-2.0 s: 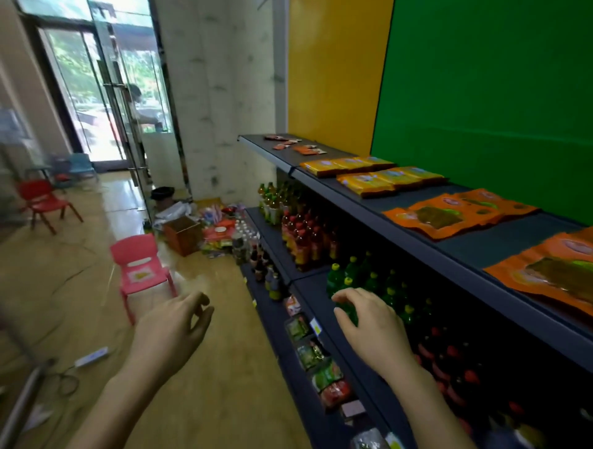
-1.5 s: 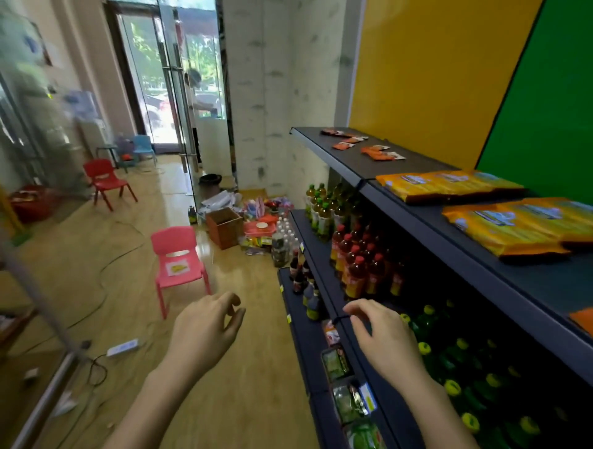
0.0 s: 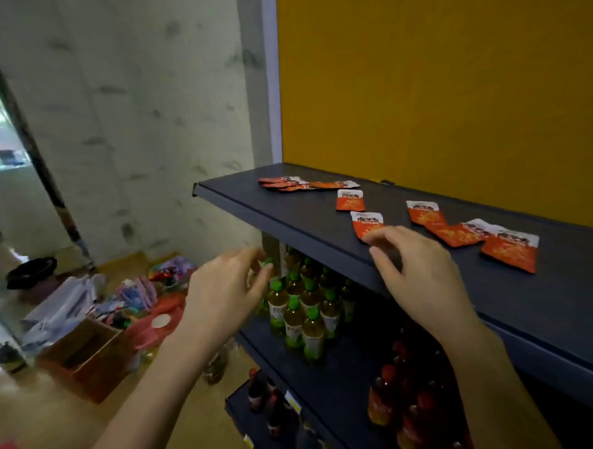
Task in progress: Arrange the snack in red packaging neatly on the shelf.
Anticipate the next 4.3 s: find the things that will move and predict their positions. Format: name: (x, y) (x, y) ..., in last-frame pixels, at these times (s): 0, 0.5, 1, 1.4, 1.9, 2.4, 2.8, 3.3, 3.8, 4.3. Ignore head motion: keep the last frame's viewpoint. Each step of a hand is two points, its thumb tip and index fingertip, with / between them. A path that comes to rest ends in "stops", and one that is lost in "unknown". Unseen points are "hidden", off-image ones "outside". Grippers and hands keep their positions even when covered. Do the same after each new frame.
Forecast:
red and white snack packet: (368, 225) (376, 234) (380, 242) (353, 200) (363, 217) (366, 208) (427, 220) (432, 225) (542, 252) hidden
red and white snack packet: (350, 200) (350, 200) (350, 200) (354, 197) (360, 194) (385, 200) (439, 211) (450, 196) (585, 190) hidden
red and white snack packet: (425, 213) (425, 213) (425, 213) (425, 213) (425, 213) (425, 213) (440, 226) (440, 229) (582, 253) hidden
red and white snack packet: (461, 232) (461, 232) (461, 232) (461, 232) (450, 242) (464, 238) (471, 237) (472, 231) outside hidden
red and white snack packet: (511, 248) (509, 236) (529, 259) (519, 222) (485, 237) (505, 240) (520, 243) (530, 243) outside hidden
left hand: (274, 260)/(267, 257) (375, 210)/(353, 212) (400, 227)/(381, 208) (360, 180)/(350, 171) (366, 200)/(344, 182) (374, 199)/(369, 195) (435, 200)/(422, 200) (439, 216)/(435, 199) (573, 234)/(587, 226) unknown
right hand: (371, 245)/(359, 235) (480, 215)/(482, 209) (485, 239)/(536, 246) (481, 203)/(515, 207) (455, 227)/(496, 229) (472, 231)/(481, 227) (486, 228)/(502, 224) (489, 225)/(507, 220) outside unknown

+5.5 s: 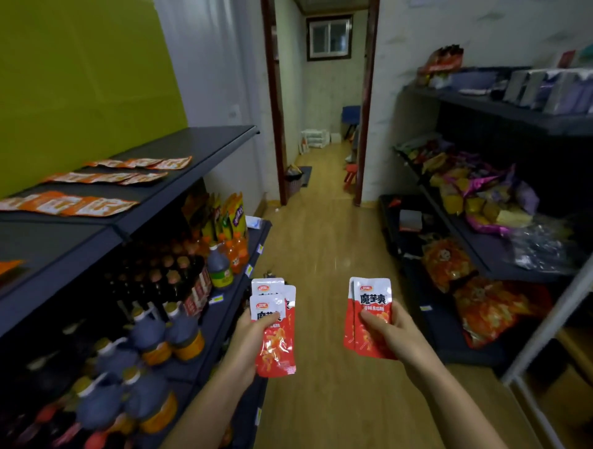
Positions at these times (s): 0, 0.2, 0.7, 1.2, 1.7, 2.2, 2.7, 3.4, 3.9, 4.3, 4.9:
red and white snack packet: (271, 333) (287, 270) (294, 210) (252, 147) (201, 132) (173, 128) (155, 129) (175, 130) (173, 131) (181, 133) (192, 135)
red and white snack packet: (268, 287) (276, 239) (278, 191) (240, 135) (184, 113) (165, 104) (148, 102) (163, 108) (162, 106) (167, 109) (172, 115)
red and white snack packet: (290, 319) (300, 261) (300, 203) hidden hidden hidden hidden hidden (180, 106) (186, 107) (190, 108)
red and white snack packet: (350, 319) (343, 266) (311, 205) (257, 155) (194, 137) (157, 139) (137, 140) (160, 139) (164, 155) (164, 157) (169, 151)
red and white snack packet: (373, 317) (361, 261) (325, 198) (269, 144) (214, 126) (162, 144) (142, 151) stops
left hand: (280, 312)/(281, 303) (293, 256)/(290, 248) (293, 196)/(288, 194) (255, 140)/(249, 138) (197, 125)/(185, 125) (164, 122)/(155, 120) (145, 123)/(137, 122) (167, 123)/(157, 123) (158, 122)/(148, 122) (166, 123)/(158, 123) (167, 126)/(170, 125)
right hand: (359, 309)/(361, 300) (351, 258)/(351, 252) (317, 196)/(314, 194) (263, 141)/(262, 137) (211, 120)/(209, 123) (162, 139)/(160, 143) (142, 143)/(143, 146) (164, 125)/(159, 128) (163, 143)/(169, 143) (163, 136)/(164, 140) (183, 132)/(177, 130)

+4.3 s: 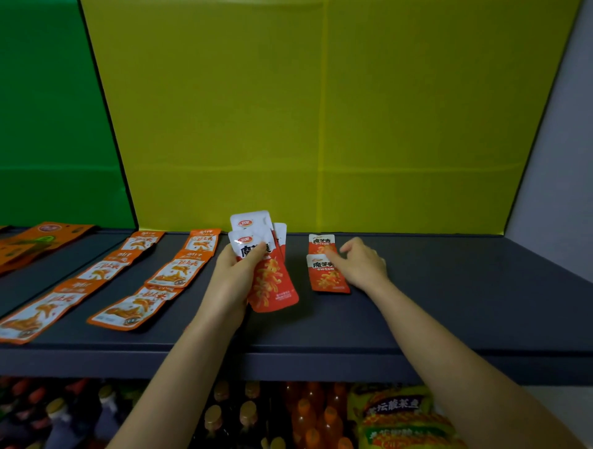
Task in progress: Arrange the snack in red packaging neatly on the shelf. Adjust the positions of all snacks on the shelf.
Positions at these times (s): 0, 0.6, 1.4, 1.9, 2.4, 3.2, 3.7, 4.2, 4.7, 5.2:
red and white snack packet: (264, 272) (296, 286) (327, 310) (334, 306) (334, 306) (334, 306) (334, 306) (334, 306) hidden hidden
red and white snack packet: (251, 223) (271, 234) (258, 233) (317, 240) (407, 236) (384, 241) (388, 246) (420, 251) hidden hidden
red and white snack packet: (280, 235) (298, 238) (272, 258) (335, 227) (393, 253) (419, 274) (427, 274) (435, 273) hidden hidden
left hand: (266, 241)/(269, 234) (277, 245)/(293, 244) (255, 225)/(261, 219) (311, 230)/(315, 228) (374, 248)/(390, 247) (393, 258)/(370, 251) (390, 250)/(364, 251) (205, 313)/(191, 317) unknown
right hand: (326, 247)/(342, 250) (297, 268)/(299, 259) (333, 287)/(339, 278) (365, 249)/(357, 257) (404, 234)/(414, 236) (382, 237)/(385, 240) (395, 233)/(398, 231) (330, 253)/(326, 257) outside outside

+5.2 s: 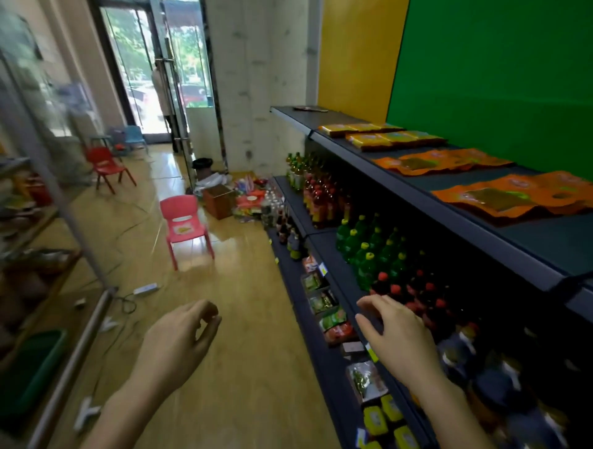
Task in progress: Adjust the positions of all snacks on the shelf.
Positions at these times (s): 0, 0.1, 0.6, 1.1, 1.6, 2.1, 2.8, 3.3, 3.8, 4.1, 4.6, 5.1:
red and white snack packet: hidden hidden hidden hidden (300, 107) (300, 107) (300, 107) (302, 107) (301, 101) (304, 110) (304, 106) (308, 92)
red and white snack packet: hidden hidden hidden hidden (301, 108) (301, 108) (301, 108) (301, 108) (301, 108) (307, 109) (298, 109) (304, 96)
red and white snack packet: hidden hidden hidden (317, 109) (317, 109) (317, 109) (317, 109) (316, 110) (325, 109) (324, 109) (321, 107) (305, 97)
left hand: (221, 319)/(219, 318) (223, 295)/(221, 295) (220, 216)/(218, 215) (211, 164)/(209, 166) (233, 146)/(232, 147) (252, 123)/(251, 125) (284, 101)/(285, 101) (302, 107)/(301, 109) (301, 101)/(303, 100) (303, 106)/(307, 105) (302, 108)/(305, 107) (309, 91)/(309, 90)
right hand: (357, 306)/(355, 294) (340, 285)/(339, 276) (290, 206)/(289, 201) (252, 165)/(253, 164) (254, 145)/(255, 145) (266, 121)/(267, 121) (292, 101)/(294, 103) (313, 101)/(323, 108) (319, 107)/(329, 107) (320, 107)/(328, 106) (317, 103)/(324, 104) (305, 94)/(305, 93)

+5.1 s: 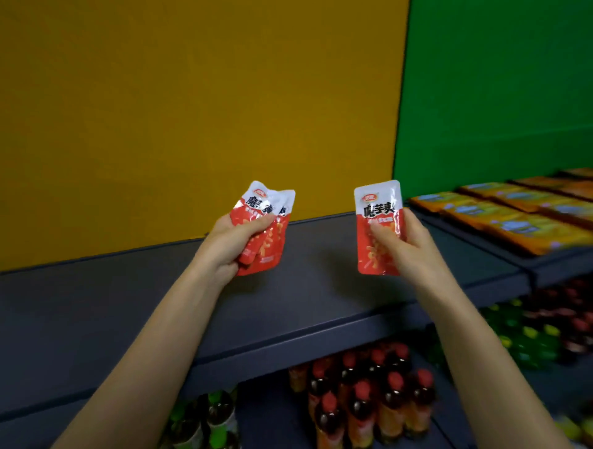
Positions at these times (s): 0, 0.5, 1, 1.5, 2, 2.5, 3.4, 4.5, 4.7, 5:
red and white snack packet: (254, 218) outside outside outside outside outside outside outside outside outside
red and white snack packet: (273, 236) outside outside outside outside outside outside outside outside outside
red and white snack packet: (380, 228) outside outside outside outside outside outside outside outside outside
left hand: (276, 215)/(271, 211) outside outside outside outside outside outside outside outside outside
right hand: (369, 221)/(368, 216) outside outside outside outside outside outside outside outside outside

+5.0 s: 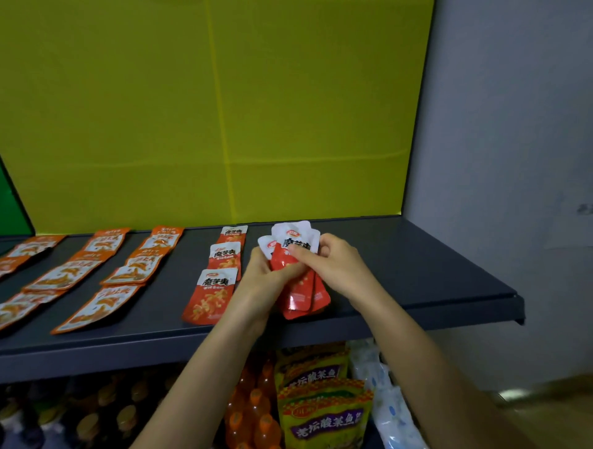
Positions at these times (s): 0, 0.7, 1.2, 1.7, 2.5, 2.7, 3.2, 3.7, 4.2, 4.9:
red and white snack packet: (296, 266) (353, 233) (340, 230) (349, 225) stops
red and white snack packet: (318, 287) (282, 235) (304, 237) (326, 246) (371, 227) (358, 239) (355, 248) (358, 249) (360, 243) (360, 243)
red and white snack packet: hidden (265, 208) (283, 211) (301, 219) (370, 281) (375, 284) (375, 286) (366, 285) (375, 282) (374, 282)
red and white snack packet: (302, 286) (319, 281) stops
left hand: (308, 259)/(292, 246) (277, 224)/(272, 224) (301, 225)/(298, 219) (327, 228)/(311, 220) (380, 258)/(358, 253) (384, 259)/(359, 262) (374, 275)/(362, 282) (348, 243)/(337, 239) (362, 253)/(353, 252) (293, 254)/(287, 239)
right hand: (288, 243)/(299, 256) (353, 225)/(353, 229) (346, 223)/(353, 221) (338, 193)/(345, 228) (364, 207)/(365, 222) (349, 219)/(360, 237) (347, 231)/(367, 245) (361, 237)/(356, 233) (379, 249)/(368, 239) (352, 246)/(341, 227)

